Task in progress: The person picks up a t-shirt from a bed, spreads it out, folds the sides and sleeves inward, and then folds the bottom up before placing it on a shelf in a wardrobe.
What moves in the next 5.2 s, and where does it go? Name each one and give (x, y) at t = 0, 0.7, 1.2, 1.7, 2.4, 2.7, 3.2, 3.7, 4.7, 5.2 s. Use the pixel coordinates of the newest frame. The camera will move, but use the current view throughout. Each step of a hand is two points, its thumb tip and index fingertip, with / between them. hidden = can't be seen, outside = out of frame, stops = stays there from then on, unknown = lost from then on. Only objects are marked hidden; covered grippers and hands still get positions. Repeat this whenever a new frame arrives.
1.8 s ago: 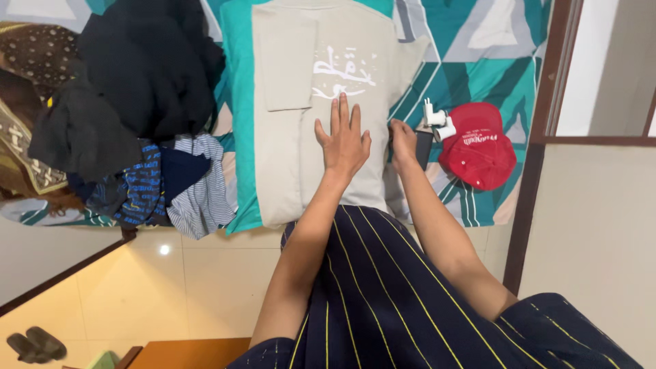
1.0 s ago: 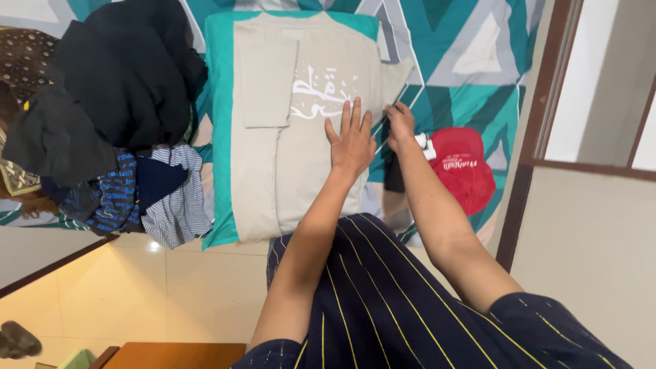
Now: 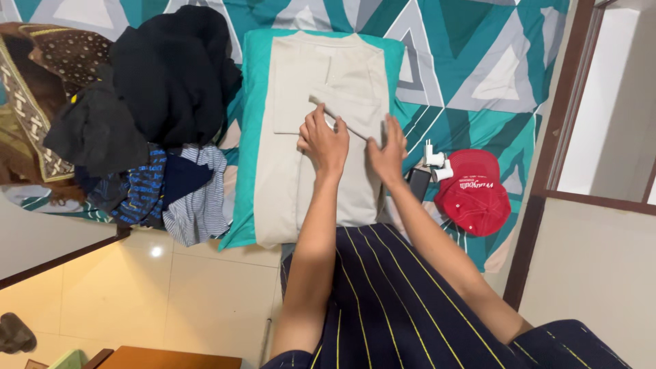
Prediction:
beige t-shirt: (323, 135) (314, 135) (304, 123) (299, 91) (308, 87) (304, 83) (299, 74) (303, 74) (297, 64) (303, 69)
left hand: (341, 120)/(322, 105) (325, 103)/(306, 104) (322, 80)/(320, 78) (299, 54)/(297, 53) (284, 55)/(278, 51) (287, 59)/(274, 59) (275, 46)/(269, 48) (277, 59)/(268, 61) (327, 70)/(315, 44) (328, 63)/(318, 37)
right hand: (368, 141)/(382, 118) (350, 153)/(354, 145) (342, 156)/(344, 150) (309, 131)/(311, 125) (288, 118)/(294, 110) (318, 82)/(319, 82) (339, 45)/(342, 43) (339, 43)/(344, 35) (339, 49)/(367, 35) (364, 48)/(367, 39)

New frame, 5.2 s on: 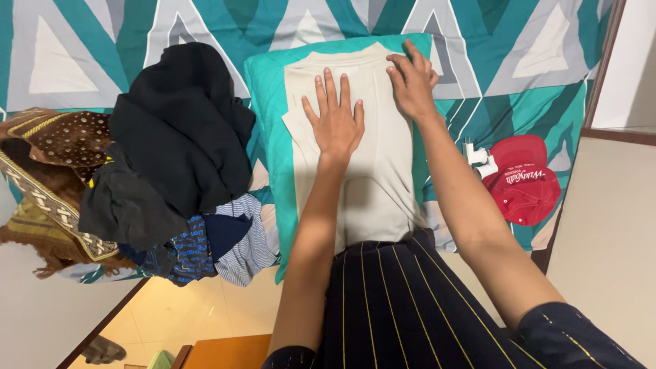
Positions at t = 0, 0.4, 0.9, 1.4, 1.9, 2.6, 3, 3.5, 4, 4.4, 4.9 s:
beige t-shirt: (352, 152) (353, 147) (353, 144) (360, 156) (368, 169) (370, 186) (369, 183) (369, 193) (356, 199) (353, 222) (358, 222)
left hand: (360, 103)/(343, 75) (364, 98)/(349, 67) (354, 116)/(331, 90) (354, 140)/(339, 121) (376, 202)/(384, 185) (373, 203)/(377, 202) (374, 224)/(385, 214) (372, 255)/(385, 254) (363, 264)/(357, 258) (369, 276)/(363, 279) (358, 284)/(355, 282)
right hand: (395, 69)/(395, 56) (398, 64)/(401, 64) (366, 102)/(373, 76) (409, 132)/(414, 117) (415, 235)/(425, 221) (418, 264)/(426, 253) (406, 271)/(426, 260) (392, 296)/(403, 288) (373, 299)/(377, 289) (396, 272)/(400, 264) (407, 273)/(411, 271)

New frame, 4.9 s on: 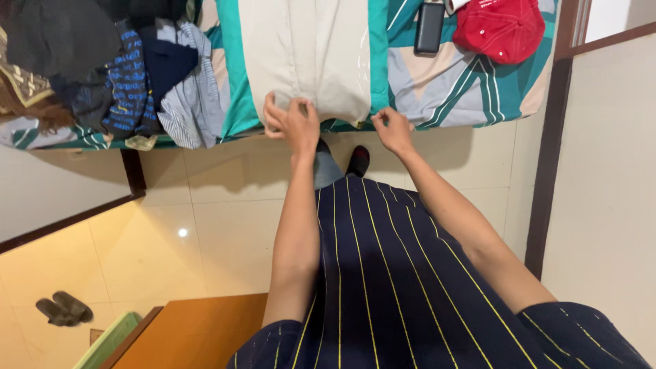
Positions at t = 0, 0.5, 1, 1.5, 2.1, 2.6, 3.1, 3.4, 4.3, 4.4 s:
beige t-shirt: (308, 26) outside outside outside outside stops
left hand: (310, 103)/(307, 104) (262, 16)/(255, 16) outside outside outside outside outside outside outside outside
right hand: (373, 118)/(377, 118) (329, 43)/(332, 32) outside outside outside outside outside outside outside outside

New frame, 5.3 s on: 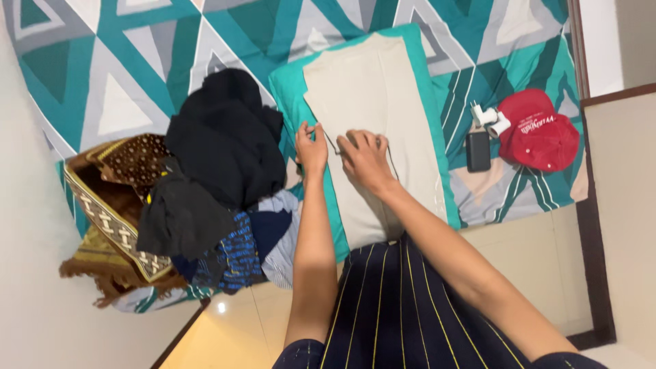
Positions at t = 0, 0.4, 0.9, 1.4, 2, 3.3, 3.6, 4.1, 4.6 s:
beige t-shirt: (375, 138) (373, 128) (377, 113) (381, 108) (380, 125) (389, 187) (390, 172) (380, 150) (375, 146)
left hand: (319, 125)/(306, 121) (315, 93)/(305, 93) (366, 46)/(350, 32) (382, 90)/(372, 65) (381, 137)/(354, 96) (388, 238)/(384, 238) (395, 240)/(391, 237) (386, 186)/(377, 188) (381, 177)/(370, 177)
right hand: (345, 160)/(339, 138) (342, 142)/(338, 131) (379, 123)/(390, 113) (390, 127)/(402, 104) (388, 157)/(398, 129) (406, 238)/(414, 237) (407, 239)/(409, 235) (395, 183)/(403, 180) (390, 174)/(400, 171)

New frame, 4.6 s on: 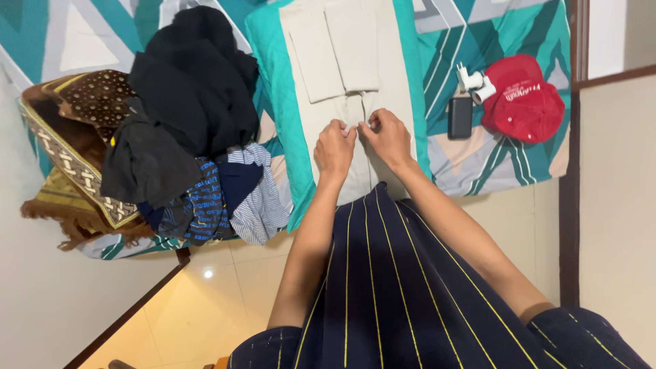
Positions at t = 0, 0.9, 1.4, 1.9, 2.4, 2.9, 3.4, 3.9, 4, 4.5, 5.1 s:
beige t-shirt: (348, 92) (355, 86) (353, 91) (348, 91) (350, 94) (356, 104) (360, 129) (359, 119) (359, 120) (360, 123) (363, 134)
left hand: (353, 127)/(341, 127) (353, 102)/(347, 103) (354, 108)/(350, 109) (360, 145)/(350, 147) (363, 160)/(357, 156) (366, 181)/(359, 180) (366, 200)/(357, 195) (366, 202)/(360, 199) (365, 201)/(358, 198) (366, 205)/(363, 202) (368, 201)/(363, 201)
right hand: (362, 125)/(373, 123) (361, 102)/(366, 103) (360, 107)/(363, 105) (365, 134)/(374, 132) (368, 151)/(371, 148) (371, 171)/(376, 169) (372, 193)/(378, 189) (376, 195)/(379, 192) (376, 194)/(379, 190) (376, 192)/(379, 188) (389, 189)/(393, 187)

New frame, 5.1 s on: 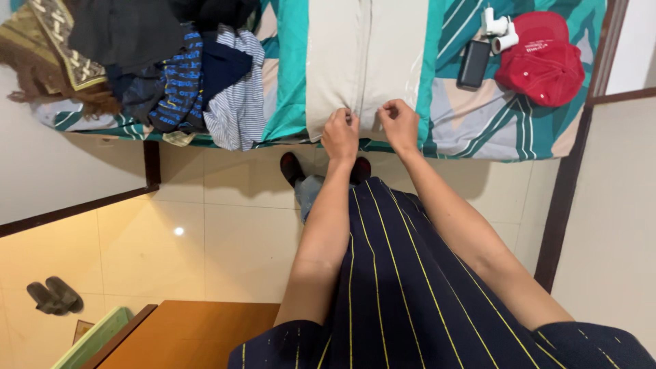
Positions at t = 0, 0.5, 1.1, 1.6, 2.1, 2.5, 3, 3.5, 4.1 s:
beige t-shirt: (367, 31) (366, 25) (366, 21) (365, 38) (366, 57) (365, 64) (360, 95) (357, 129) (360, 104)
left hand: (355, 114)/(350, 114) (353, 118)/(351, 117) (314, 122)/(298, 119) (322, 139)/(302, 131) (316, 151)/(311, 148) (313, 152)/(310, 151) (305, 178)/(303, 175) (303, 207)/(301, 203) (299, 175)/(284, 159)
right hand: (380, 109)/(385, 108) (357, 105)/(361, 107) (400, 129)/(417, 122) (391, 143)/(403, 140) (399, 151)/(401, 148) (407, 156)/(408, 158) (406, 184)/(405, 184) (402, 213)/(402, 213) (425, 182)/(428, 178)

